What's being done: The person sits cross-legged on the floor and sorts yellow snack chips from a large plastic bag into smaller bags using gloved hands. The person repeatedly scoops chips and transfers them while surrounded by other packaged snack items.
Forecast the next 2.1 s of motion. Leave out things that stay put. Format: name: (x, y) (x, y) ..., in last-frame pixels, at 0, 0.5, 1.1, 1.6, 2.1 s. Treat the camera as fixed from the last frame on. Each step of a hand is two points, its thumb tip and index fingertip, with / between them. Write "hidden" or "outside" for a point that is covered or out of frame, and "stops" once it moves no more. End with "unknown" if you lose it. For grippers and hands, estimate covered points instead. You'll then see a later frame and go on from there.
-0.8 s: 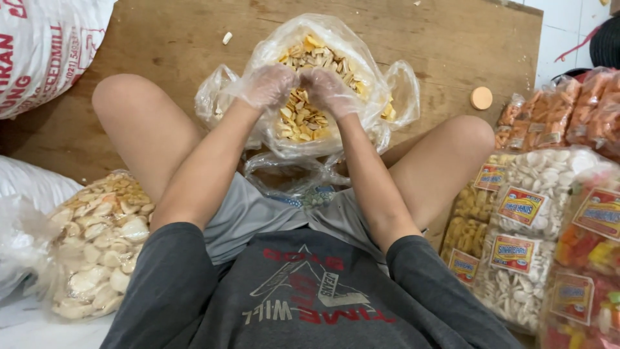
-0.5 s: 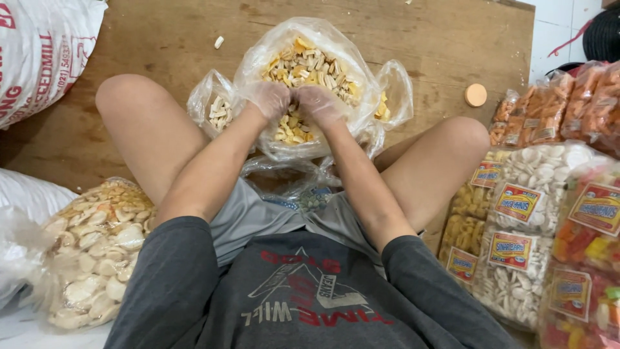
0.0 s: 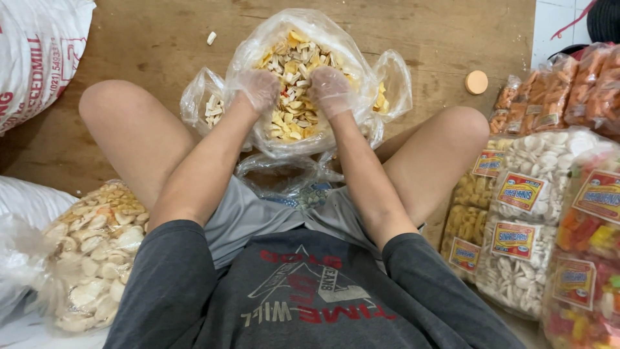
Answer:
yellow snack chip: hidden hidden hidden (294, 68) (274, 64)
left hand: (262, 97)/(254, 96) (272, 75)/(274, 94) (275, 82)/(276, 75) (274, 50)/(272, 71) (243, 66)/(252, 72)
right hand: (313, 91)/(313, 93) (320, 73)/(320, 80) (314, 73)/(312, 79) (294, 73)/(298, 74) (277, 67)/(280, 66)

